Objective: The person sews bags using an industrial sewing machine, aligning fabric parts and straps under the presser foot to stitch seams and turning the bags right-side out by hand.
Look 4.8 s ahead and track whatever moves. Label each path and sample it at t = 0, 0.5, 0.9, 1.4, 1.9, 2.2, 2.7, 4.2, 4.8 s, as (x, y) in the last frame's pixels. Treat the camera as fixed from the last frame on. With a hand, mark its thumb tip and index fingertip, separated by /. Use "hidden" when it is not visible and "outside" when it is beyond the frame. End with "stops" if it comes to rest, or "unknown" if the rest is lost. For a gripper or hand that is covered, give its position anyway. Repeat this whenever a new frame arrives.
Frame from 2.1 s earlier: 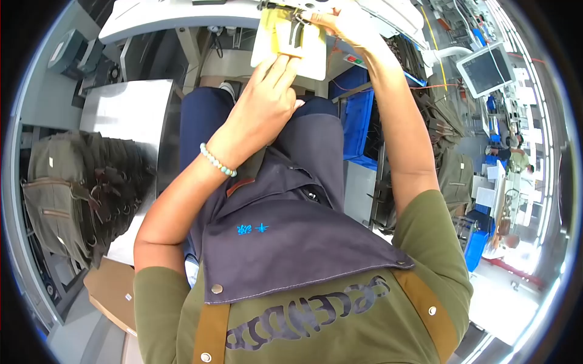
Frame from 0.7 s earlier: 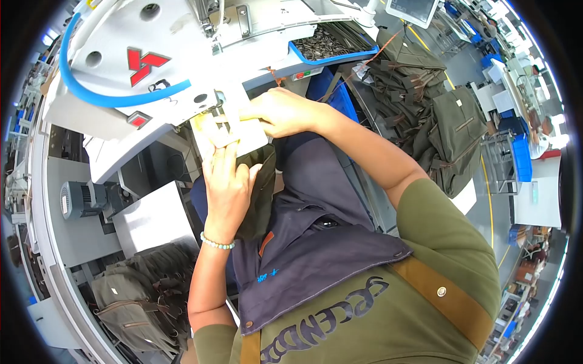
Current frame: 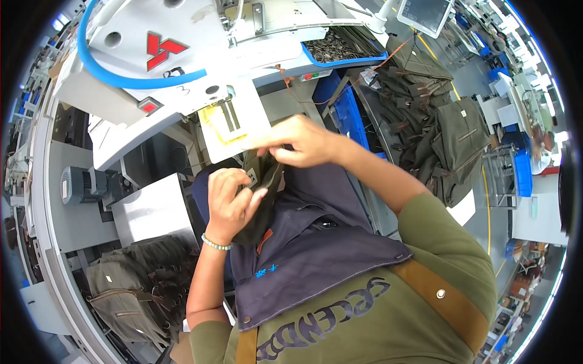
olive green zippered bag: (261, 193) (297, 187) (320, 211) (260, 200) (252, 177) (245, 163) (244, 160) (242, 161) (254, 162)
left hand: (264, 191)/(246, 198) (253, 179)/(270, 171) (322, 214)/(340, 196) (224, 180)/(215, 185) (208, 139)/(205, 153) (205, 120)/(202, 132) (201, 117)/(200, 106) (204, 115)/(201, 110) (227, 174)/(232, 165)
right hand: (277, 153)/(250, 145) (291, 135)/(306, 135) (257, 177)/(264, 177) (282, 159)/(287, 159) (264, 109)/(267, 121) (253, 102)/(269, 108) (251, 92)/(257, 101) (252, 95)/(254, 102) (267, 147)/(254, 151)

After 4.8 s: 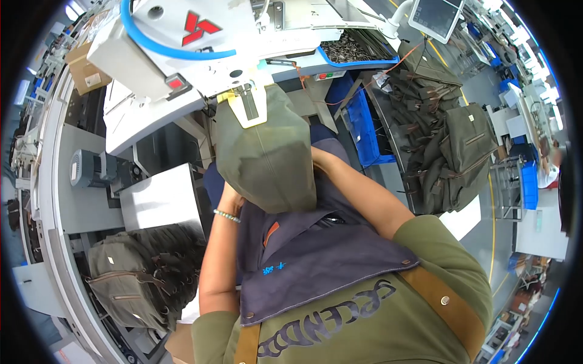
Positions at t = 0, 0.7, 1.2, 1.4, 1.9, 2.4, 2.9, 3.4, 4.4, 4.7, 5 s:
olive green zippered bag: (266, 155) (309, 103) (316, 98) (279, 145) (252, 146) (256, 138) (259, 144) (262, 143) (275, 134) (278, 135) (271, 142)
left hand: (240, 163)/(245, 156) (236, 123)/(231, 99) (232, 122)/(223, 96) (223, 161)/(215, 149) (198, 125)/(194, 114) (209, 107)/(205, 115) (240, 125)/(238, 114) (242, 125)/(244, 111) (272, 125)/(259, 107) (273, 126)/(262, 104) (254, 132)/(249, 115)
right hand: (281, 139)/(267, 143) (317, 67)/(288, 58) (297, 104)/(288, 100) (321, 152)/(317, 149) (248, 74)/(250, 70) (261, 93)/(252, 87) (253, 95)/(247, 88) (240, 90)/(245, 80) (244, 82)/(247, 75) (252, 90)/(250, 78) (241, 92)/(246, 86)

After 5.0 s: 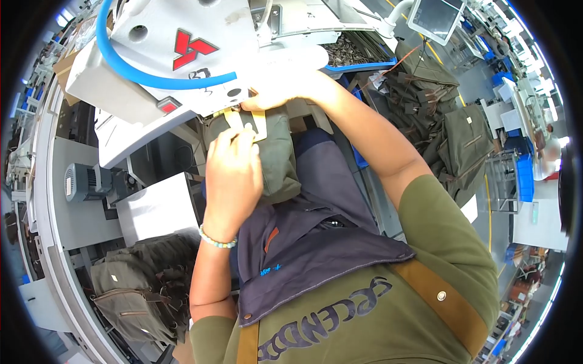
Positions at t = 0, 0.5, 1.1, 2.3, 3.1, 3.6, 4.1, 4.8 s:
olive green zippered bag: (271, 159) (266, 163) (268, 160) (254, 158) (254, 158) (254, 158) (250, 143) (256, 161)
short olive strap tab with metal ring: (247, 118) (249, 122) (248, 117) hidden (232, 127) stops
left hand: (255, 153)/(249, 135) (230, 159)/(235, 131) (241, 153)/(244, 135) outside outside (210, 165)/(223, 138) (211, 144)/(221, 116) (223, 161)/(231, 142)
right hand: (239, 108)/(243, 99) (252, 101)/(243, 96) (255, 100)/(247, 97) (237, 80)/(230, 76) (251, 100)/(243, 95) (243, 93)/(240, 91) (242, 82)/(237, 77) (250, 96)/(244, 92)

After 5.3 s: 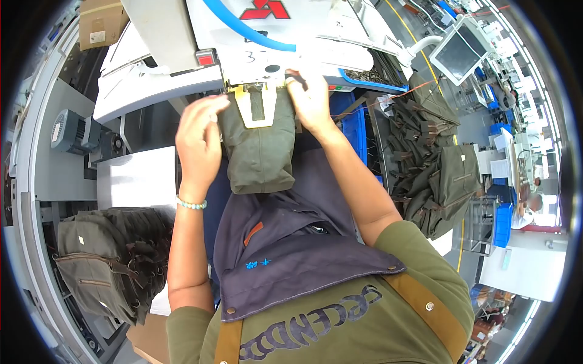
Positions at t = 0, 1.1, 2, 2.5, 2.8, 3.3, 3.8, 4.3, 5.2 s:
olive green zippered bag: (260, 147) (262, 167) (235, 194) (237, 199) (237, 202) (242, 194) (252, 187) (260, 196) (275, 177)
thread snips on an orange cord: hidden (309, 68) (304, 71) (279, 138) (247, 148) (328, 86) (313, 75) (300, 67) (300, 67)
short olive strap tab with metal ring: (257, 105) hidden (219, 169) (219, 185) (220, 186) (226, 177) (242, 169) (275, 167) (326, 165)
left hand: (218, 118)/(228, 104) (231, 119)/(215, 133) (194, 171)/(187, 184) (201, 196)/(186, 205) (202, 197)/(187, 205) (207, 187)/(196, 195) (220, 188)/(215, 190) (224, 144)/(217, 137) (219, 181)/(219, 181)
right hand: (290, 78)/(286, 67) (290, 117)/(299, 124) (310, 73)/(307, 69) (291, 146)/(285, 123) (251, 150)/(245, 136) (326, 93)/(334, 81) (291, 71)/(292, 68) (294, 212)/(281, 206) (334, 153)/(321, 156)

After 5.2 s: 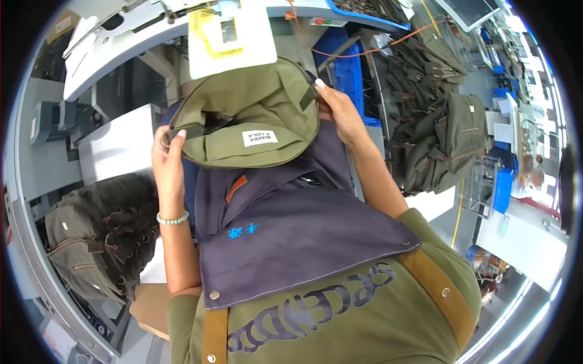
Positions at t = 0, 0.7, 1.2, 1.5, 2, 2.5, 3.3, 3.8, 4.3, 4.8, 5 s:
olive green zippered bag: (248, 116) (257, 123) (208, 106) (190, 136) (183, 137) (207, 154) (216, 149) (215, 144) (195, 135) (190, 157) (159, 183)
short olive strap tab with metal ring: (308, 96) (304, 98) hidden hidden hidden (267, 92) (290, 88) hidden hidden hidden hidden
left hand: (182, 129)/(182, 130) (197, 144)/(183, 154) (144, 168)/(142, 168) (173, 192)/(173, 189) (144, 198)/(142, 190) (115, 224)/(110, 226) (126, 214)/(121, 215) (144, 202)/(142, 205) (182, 197)/(179, 176) (161, 166)/(165, 158) (131, 193)/(127, 176)
right hand: (320, 84)/(305, 90) (316, 89)/(310, 88) (308, 46)/(291, 41) (204, 117)/(194, 123) (220, 89)/(218, 86) (281, 78)/(266, 85) (286, 99)/(278, 97) (275, 70)/(264, 74) (188, 138)/(177, 129) (206, 162)/(211, 158) (131, 286)/(138, 246)

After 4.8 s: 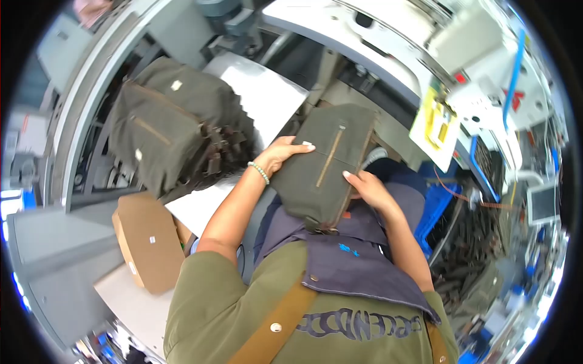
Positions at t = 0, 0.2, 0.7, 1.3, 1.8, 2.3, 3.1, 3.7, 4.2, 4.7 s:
olive green zippered bag: (326, 164) (314, 161) (85, 81) (164, 121) (173, 121) (173, 121) (173, 121) (167, 114) (160, 130) (173, 132)
left hand: (313, 149)/(312, 146) (312, 148)/(307, 132) (39, 109)/(43, 100) (190, 73)/(189, 76) (183, 66)/(190, 39) (163, 86)/(163, 70) (145, 77)/(124, 72) (149, 80)/(133, 83) (135, 86)/(129, 92) (141, 84)/(139, 99)
right hand: (345, 181)/(345, 181) (385, 226)/(365, 202) unknown

